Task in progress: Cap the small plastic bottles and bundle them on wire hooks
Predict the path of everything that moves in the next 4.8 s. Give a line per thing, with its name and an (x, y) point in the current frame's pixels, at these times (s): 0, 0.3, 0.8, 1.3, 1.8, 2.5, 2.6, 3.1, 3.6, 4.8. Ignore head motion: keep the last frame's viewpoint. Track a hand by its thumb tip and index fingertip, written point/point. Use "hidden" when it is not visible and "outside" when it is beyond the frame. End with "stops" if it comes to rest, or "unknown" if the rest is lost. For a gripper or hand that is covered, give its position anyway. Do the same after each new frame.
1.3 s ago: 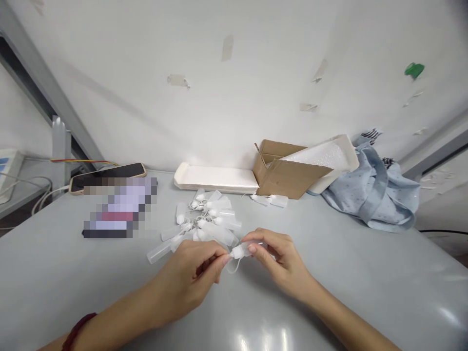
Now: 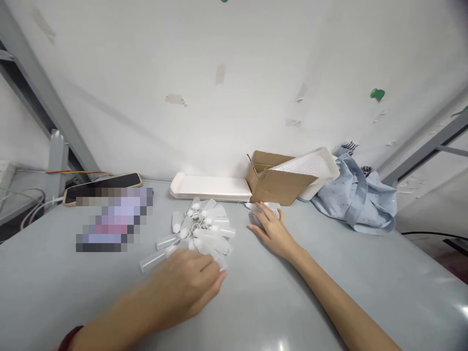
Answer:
small clear needle-tip bottle: (254, 207) (255, 211) (258, 216) (244, 234) (243, 239) (244, 247) (244, 247) (243, 246) (240, 249) (237, 247)
left hand: (220, 270)/(205, 286) (223, 277)/(208, 293) (220, 265)/(204, 280) (212, 244)/(215, 234) (211, 243)/(213, 251) (221, 249)/(223, 257) (222, 248)/(223, 256) (224, 246)/(223, 258) (222, 248)/(223, 257) (221, 249)/(221, 263)
right hand: (252, 224)/(250, 215) (258, 220)/(250, 216) (262, 218)/(256, 222) (249, 241)/(244, 232) (251, 246)/(243, 237) (250, 240)/(243, 249) (249, 240)/(242, 249) (250, 240)/(244, 249) (245, 243)/(239, 250) (243, 252)/(235, 246)

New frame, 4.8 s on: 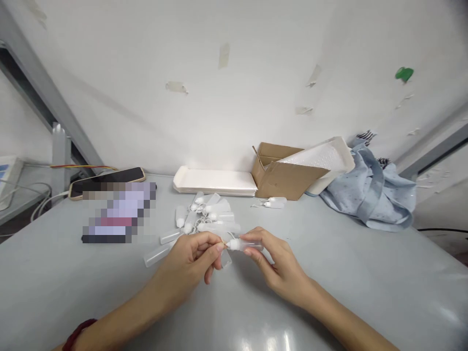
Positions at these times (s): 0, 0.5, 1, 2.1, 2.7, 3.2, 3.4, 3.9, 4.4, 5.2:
small clear needle-tip bottle: (274, 204) (274, 204) (274, 204) (274, 204) (274, 204) (274, 204) (276, 205) (280, 211) (265, 225) (258, 241)
left hand: (226, 245)/(226, 259) (226, 243)/(221, 261) (225, 247)/(219, 266) (225, 245)/(216, 260) (223, 243)/(219, 256) (182, 214)/(177, 224) (192, 220)/(171, 241) (200, 227)/(178, 244) (212, 237)/(216, 222) (215, 249)/(223, 250)
right hand: (249, 249)/(240, 242) (249, 246)/(241, 243) (246, 252)/(238, 249) (249, 252)/(239, 245) (247, 253)/(240, 243) (282, 210)/(275, 197) (279, 210)/(270, 202) (272, 214)/(267, 211) (258, 227)/(249, 221) (254, 242)/(242, 235)

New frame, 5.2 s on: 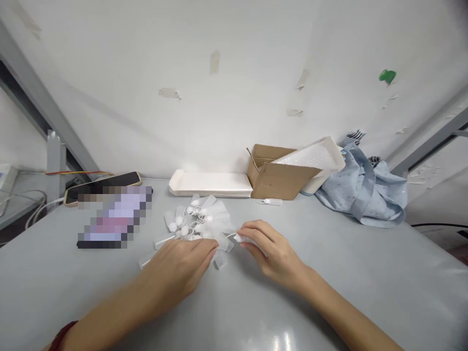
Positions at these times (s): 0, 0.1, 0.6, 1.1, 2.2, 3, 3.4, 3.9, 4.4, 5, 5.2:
small clear needle-tip bottle: (244, 238) (241, 237) (239, 245) (239, 245) (237, 243) (238, 248) (238, 249) (241, 250) (230, 249) (236, 251) (236, 254)
left hand: (210, 250)/(218, 251) (210, 249)/(217, 256) (214, 252)/(215, 265) (216, 253)/(215, 268) (219, 252)/(217, 270) (219, 254)/(213, 274) (219, 255)/(214, 276) (219, 250)/(218, 265) (217, 250)/(214, 268) (214, 248)/(212, 264) (214, 249)/(214, 263)
right hand: (249, 241)/(236, 235) (247, 244)/(236, 236) (244, 250)/(232, 244) (242, 252)/(231, 245) (246, 251)/(231, 242) (244, 256)/(228, 249) (241, 256)/(227, 247) (239, 258)/(233, 237) (240, 254)/(232, 244) (237, 252)/(230, 244) (237, 251)/(229, 243)

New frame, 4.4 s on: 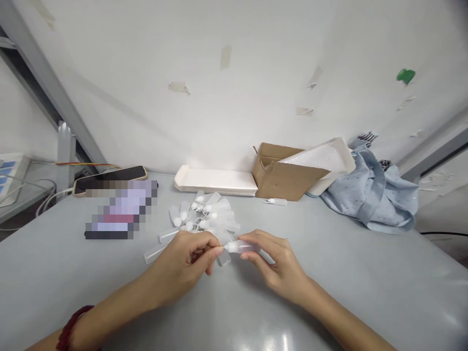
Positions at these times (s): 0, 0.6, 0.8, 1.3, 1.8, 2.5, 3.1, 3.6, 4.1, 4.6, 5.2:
small clear needle-tip bottle: (277, 202) (277, 202) (277, 202) (277, 202) (277, 202) (277, 202) (277, 202) (275, 201) (260, 212) (249, 232) (244, 240)
left hand: (221, 247)/(217, 265) (218, 245)/(216, 261) (218, 245)/(217, 259) (218, 244)/(223, 245) (219, 254)/(220, 269) (221, 255)/(221, 268) (221, 254)/(224, 260) (200, 224)/(184, 239) (223, 251)/(224, 253) (224, 242)/(227, 245) (223, 242)/(211, 270)
right hand: (244, 252)/(236, 242) (241, 250)/(234, 242) (241, 249)/(233, 241) (241, 246)/(237, 239) (241, 254)/(233, 247) (243, 251)/(238, 246) (241, 252)/(235, 245) (283, 209)/(274, 198) (266, 213)/(258, 209) (258, 231)/(244, 234) (253, 237)/(240, 242)

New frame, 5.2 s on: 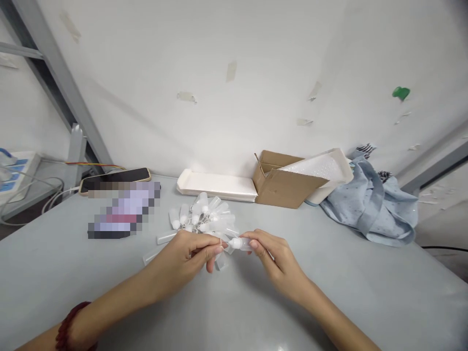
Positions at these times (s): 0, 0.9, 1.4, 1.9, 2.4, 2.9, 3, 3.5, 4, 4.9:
small clear needle-tip bottle: (242, 244) (238, 248) (238, 255) (238, 253) (240, 249) (239, 252) (240, 251) (240, 249) hidden hidden
bunch of small plastic bottles on wire: (203, 223) (203, 223) (203, 223) (203, 223) (203, 223) (203, 223) (203, 223) (203, 223) (207, 233) (204, 235)
left hand: (222, 246)/(209, 272) (219, 252)/(209, 277) (218, 259)/(207, 286) (219, 256)/(209, 280) (216, 251)/(221, 261) (218, 254)/(219, 270) (220, 251)/(216, 271) (224, 249)/(223, 261) (206, 216)/(196, 234) (196, 208)/(182, 230)
right hand: (252, 241)/(238, 246) (249, 248)/(236, 248) (248, 253)/(231, 252) (247, 252)/(230, 252) (247, 249)/(234, 251) (249, 254)/(235, 250) (249, 254)/(236, 247) (248, 252)/(237, 245) (246, 247)/(242, 226) (247, 244)/(242, 231)

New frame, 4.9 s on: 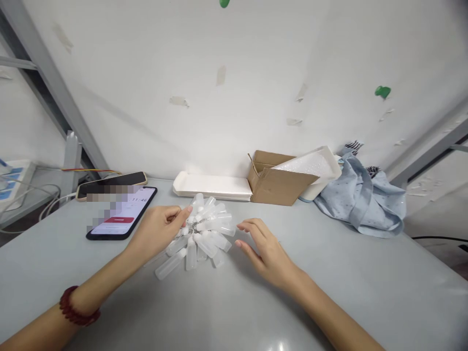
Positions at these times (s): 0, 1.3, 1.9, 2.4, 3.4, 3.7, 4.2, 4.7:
bunch of small plastic bottles on wire: (200, 235) (192, 235) (192, 224) (192, 224) (192, 224) (192, 224) (190, 232) (195, 232)
white bubble mailer: (213, 183) (200, 181) (218, 209) (243, 251) (246, 261) (237, 246) (258, 251) (262, 251)
left hand: (191, 209)/(178, 230) (185, 203)/(182, 221) (189, 215)/(188, 218) (212, 257)/(202, 263) (214, 241)/(194, 254) (214, 237)/(193, 255) (191, 210)/(187, 219) (193, 227)/(190, 231)
right hand: (241, 242)/(236, 229) (230, 186)/(227, 190) (248, 229)/(244, 207) (245, 269)/(235, 222) (234, 273)/(223, 246) (237, 267)/(229, 236) (248, 255)/(235, 234) (243, 256)/(236, 225)

